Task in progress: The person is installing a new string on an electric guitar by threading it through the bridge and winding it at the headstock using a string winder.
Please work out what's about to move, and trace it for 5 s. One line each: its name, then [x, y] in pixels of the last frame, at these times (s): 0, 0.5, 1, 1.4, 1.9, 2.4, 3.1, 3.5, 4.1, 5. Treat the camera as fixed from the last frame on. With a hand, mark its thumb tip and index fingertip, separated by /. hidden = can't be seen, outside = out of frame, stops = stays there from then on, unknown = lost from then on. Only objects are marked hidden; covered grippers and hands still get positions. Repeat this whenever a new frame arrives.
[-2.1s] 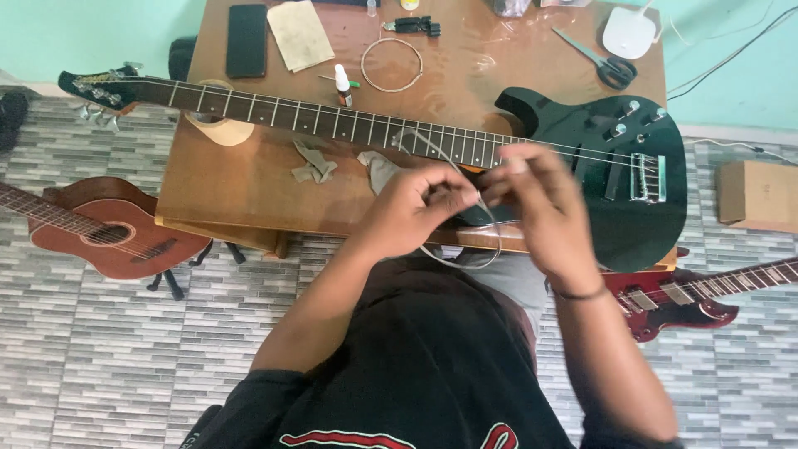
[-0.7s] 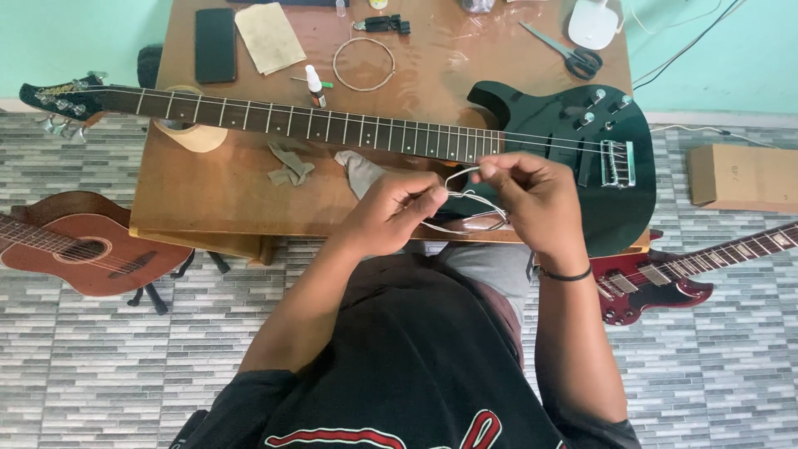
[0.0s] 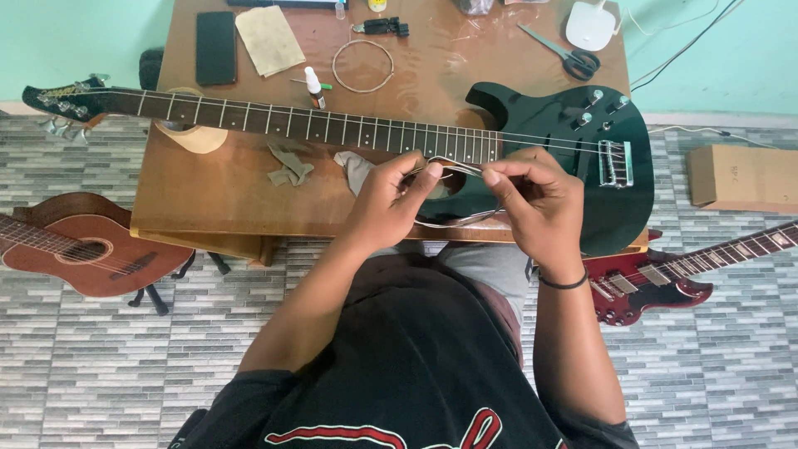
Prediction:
silver guitar string: [456, 168] [463, 186] [465, 177] [471, 143] [491, 134] [481, 130] [490, 187] [476, 225] [460, 199] [498, 154]
left hand: [434, 165]/[421, 200] [431, 167]/[417, 198] [426, 159]/[428, 191] [375, 124]/[387, 155] [403, 103]/[408, 133] [420, 143]/[431, 169] [426, 143]/[421, 160] [450, 157]/[445, 172] [465, 178]/[458, 184] [398, 120]/[410, 139]
right hand: [486, 174]/[488, 166] [475, 190]/[471, 215] [519, 150]/[485, 137] [574, 140]/[556, 104] [469, 202]/[483, 181] [551, 148]/[552, 102] [554, 148]/[539, 156] [484, 172]/[484, 202] [465, 191]/[463, 172] [566, 147]/[545, 143]

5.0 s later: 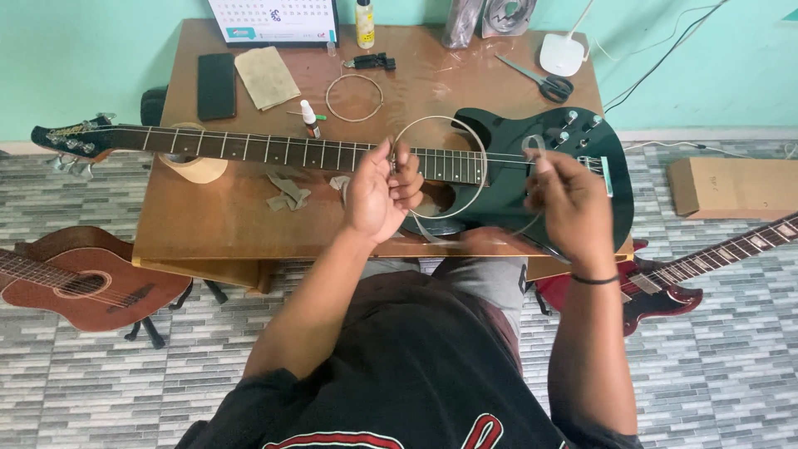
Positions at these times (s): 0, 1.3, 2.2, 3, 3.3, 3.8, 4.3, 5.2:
silver guitar string: [481, 168] [480, 182] [502, 273] [616, 254] [628, 243] [639, 260] [642, 250] [656, 231]
left hand: [387, 141]/[399, 158] [473, 187]/[476, 152] [510, 202]/[507, 201] [619, 192]/[620, 201] [636, 195]/[637, 196] [632, 191]/[627, 203] [647, 186]/[637, 195] [657, 175]/[647, 186]
right hand: [544, 160]/[525, 157] [502, 182]/[486, 178] [516, 201]/[522, 195] [612, 209]/[621, 212] [624, 207]/[634, 211] [630, 214]/[639, 221] [633, 196]/[643, 207] [658, 183]/[667, 195]

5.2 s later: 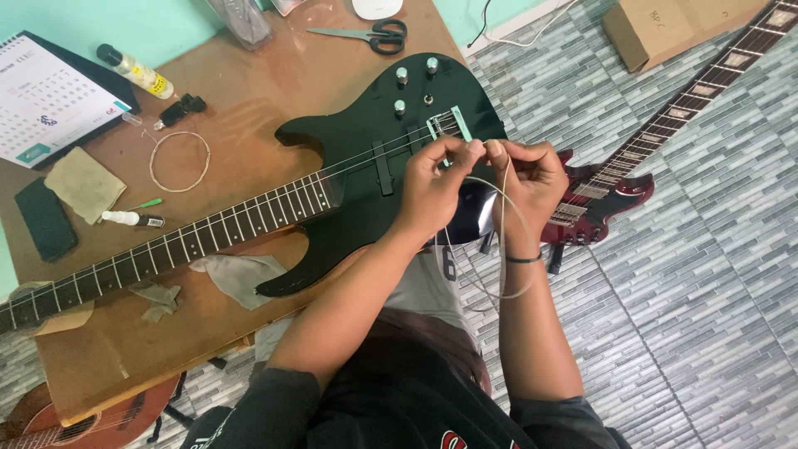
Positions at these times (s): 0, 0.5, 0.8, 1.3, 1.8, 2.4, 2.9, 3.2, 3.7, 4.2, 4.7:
silver guitar string: [509, 203] [521, 231] [520, 224] [521, 221] [518, 223] [521, 229] [512, 216] [508, 215] [502, 214] [513, 180] [514, 152]
left hand: [480, 142]/[480, 153] [501, 185]/[494, 185] [516, 201]/[514, 189] [518, 198]/[521, 186] [513, 204]/[515, 194] [515, 205]/[522, 192] [499, 195]/[519, 188] [494, 191]/[513, 183] [491, 194]/[496, 173] [477, 201]/[473, 184] [451, 172]/[454, 160]
right hand: [492, 144]/[508, 153] [493, 122]/[510, 131] [489, 116]/[504, 128] [485, 111]/[501, 123] [487, 114]/[504, 125] [486, 132]/[498, 130] [482, 129]/[493, 122] [479, 129]/[484, 117] [475, 135]/[482, 124] [471, 122]/[467, 115] [471, 122]/[472, 117]

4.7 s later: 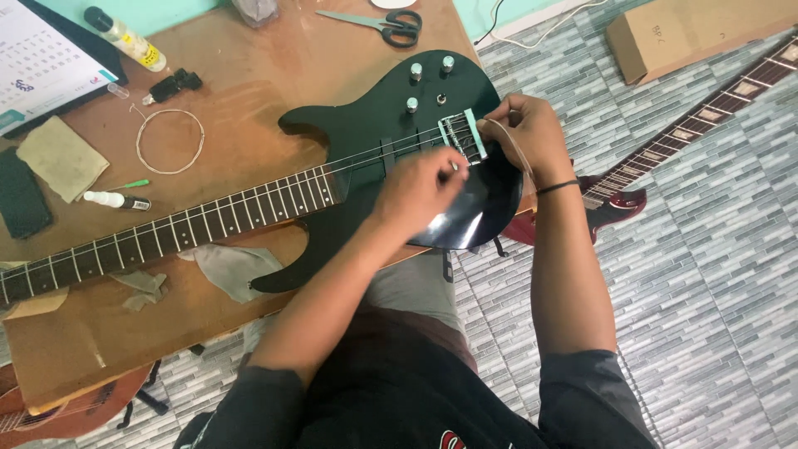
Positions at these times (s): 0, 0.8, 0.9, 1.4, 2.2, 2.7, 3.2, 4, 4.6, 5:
silver guitar string: [525, 162] [509, 161] [502, 169] [496, 130] [488, 141] [461, 128] [480, 152] [457, 226] [410, 234] [411, 235]
left hand: [463, 178]/[467, 167] [470, 137]/[459, 140] [471, 135]/[459, 138] [470, 136]/[455, 140] [471, 145]/[466, 150] [448, 112]/[450, 124] [412, 138]/[436, 121] [444, 261]/[418, 266] [400, 195]/[401, 216] [462, 168]/[450, 177]
right hand: [484, 127]/[485, 123] [492, 132]/[483, 126] [497, 138]/[487, 129] [502, 133]/[494, 129] [489, 142]/[486, 137] [477, 148]/[476, 132] [455, 162]/[437, 177] [471, 174]/[445, 168] [465, 183]/[440, 174] [455, 189]/[430, 187]

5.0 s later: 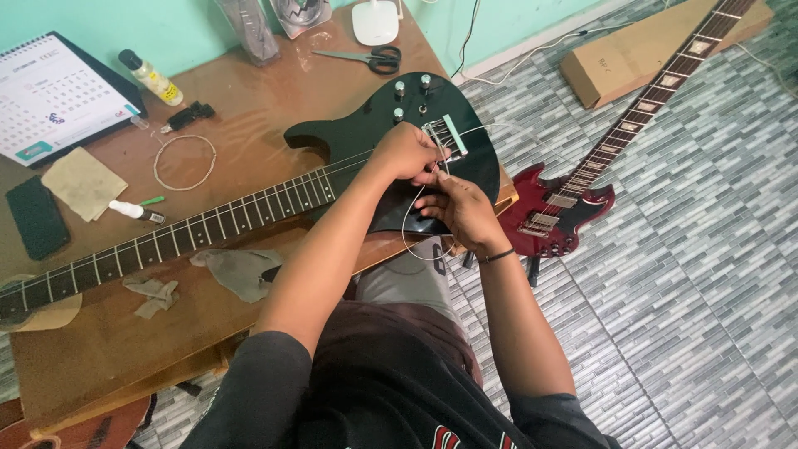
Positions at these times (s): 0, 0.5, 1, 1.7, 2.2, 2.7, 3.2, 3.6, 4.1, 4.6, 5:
silver guitar string: [407, 218] [397, 225] [353, 235] [370, 237] [367, 242] [361, 244] [270, 183] [146, 242] [23, 316] outside outside
left hand: [445, 155]/[436, 166] [422, 190]/[409, 198] [381, 145]/[392, 176] [398, 172]/[396, 196] [386, 189]/[383, 212] [384, 187]/[383, 210] [243, 190]/[248, 220] [59, 277]/[80, 301] outside outside outside
right hand: [441, 172]/[419, 175] [464, 149]/[441, 144] [416, 180]/[387, 183] [507, 129]/[481, 133] [501, 125]/[475, 130] [490, 125]/[466, 133] [425, 146]/[412, 165] [225, 225]/[221, 206] [74, 304]/[81, 294] outside outside

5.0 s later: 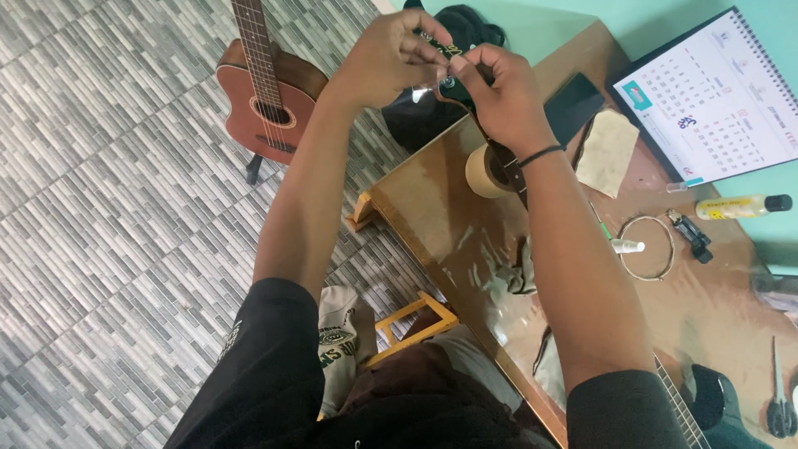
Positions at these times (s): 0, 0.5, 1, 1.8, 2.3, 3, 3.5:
silver guitar string: [451, 59] [453, 45] [450, 40] [458, 47] [462, 56] stops
left hand: [447, 70]/[446, 47] [450, 50]/[445, 31] [445, 51]/[427, 14] [435, 66]/[440, 68] [439, 67]/[445, 79] [442, 65]/[442, 82] [441, 64]/[440, 83]
right hand: [456, 58]/[464, 83] [461, 42]/[461, 63] [456, 41]/[460, 55] [461, 39]/[469, 49] [467, 48]/[472, 60] stops

